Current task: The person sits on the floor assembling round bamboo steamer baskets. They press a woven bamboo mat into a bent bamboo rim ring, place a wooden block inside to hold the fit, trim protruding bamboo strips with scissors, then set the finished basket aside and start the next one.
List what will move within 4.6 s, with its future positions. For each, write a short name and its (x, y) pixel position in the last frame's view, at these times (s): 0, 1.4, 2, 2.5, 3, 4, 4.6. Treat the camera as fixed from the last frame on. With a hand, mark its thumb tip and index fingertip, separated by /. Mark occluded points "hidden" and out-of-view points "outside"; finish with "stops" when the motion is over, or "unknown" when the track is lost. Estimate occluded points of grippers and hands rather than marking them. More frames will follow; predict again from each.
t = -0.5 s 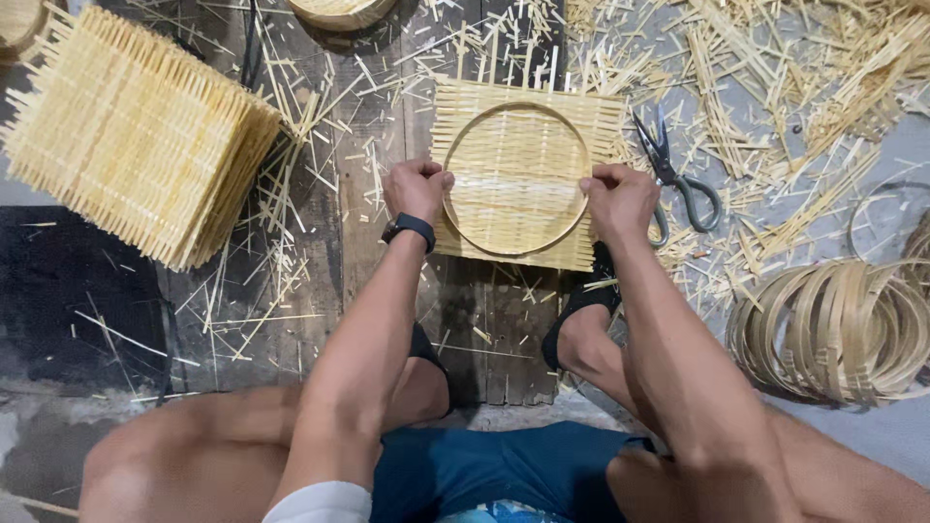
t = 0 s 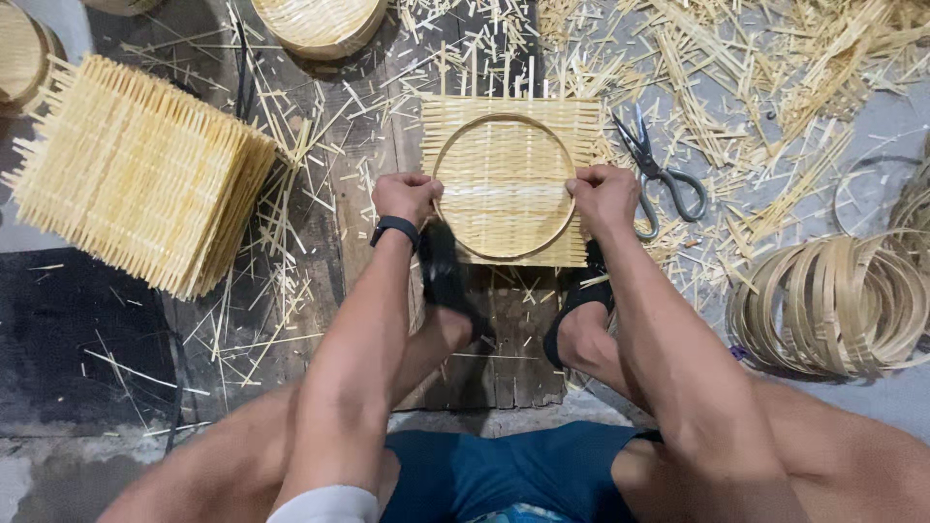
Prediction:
bamboo rim ring: (504, 186) (500, 187) (504, 194) (520, 179) (508, 182) (510, 174) (485, 196)
woven bamboo mat: (507, 180) (507, 180) (507, 180) (522, 172) (514, 174) (512, 166) (484, 194)
round wooden block with handle: hidden hidden hidden hidden hidden (514, 160) (488, 192)
large metal scissors: (652, 170) (652, 170) (652, 170) (652, 170) (652, 170) (652, 170) (646, 194)
left hand: (438, 186)/(429, 185) (433, 190)/(418, 180) (441, 186)/(425, 175) (503, 107)/(502, 107) (504, 111)/(508, 110) (495, 200)/(499, 183) (509, 210)/(499, 148)
right hand: (572, 182)/(579, 173) (567, 182)/(578, 168) (535, 198)/(555, 158) (481, 259)/(477, 203) (500, 186)/(505, 149) (700, 207)/(707, 196) (641, 233)/(655, 215)

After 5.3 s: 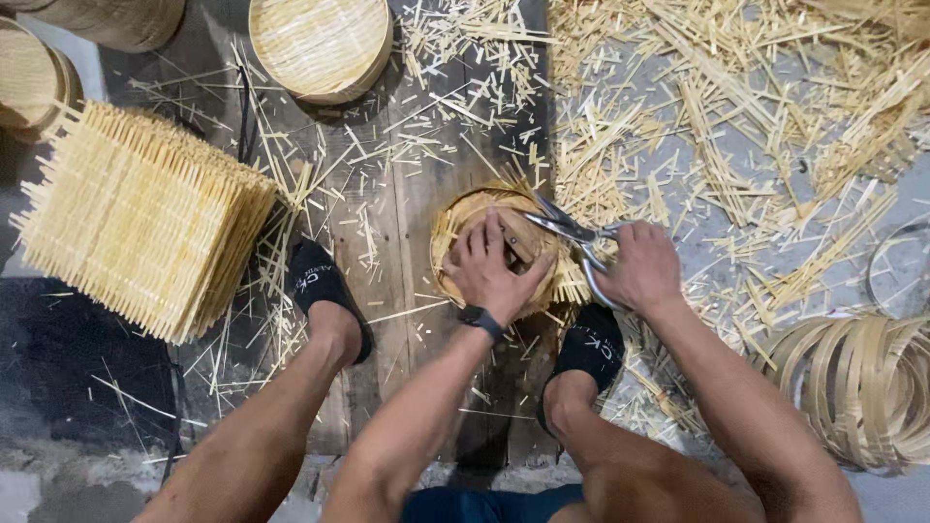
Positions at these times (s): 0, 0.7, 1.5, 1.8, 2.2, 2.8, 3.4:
round wooden block with handle: (504, 247) (509, 259) stops
large metal scissors: (580, 237) (582, 221) (583, 223) (588, 223) (582, 225) (570, 220) (574, 220)
left hand: (543, 260)/(497, 210) (539, 293)/(525, 227) (540, 291)/(497, 220) (525, 302)/(510, 225) (523, 312)/(525, 233) (549, 256)/(481, 223) (544, 294)/(523, 228)
right hand: (592, 263)/(622, 239) (605, 244)/(629, 235) (606, 243)/(631, 222) (614, 233)/(633, 221) (611, 241)/(629, 222) (580, 243)/(613, 208) (607, 248)/(630, 225)

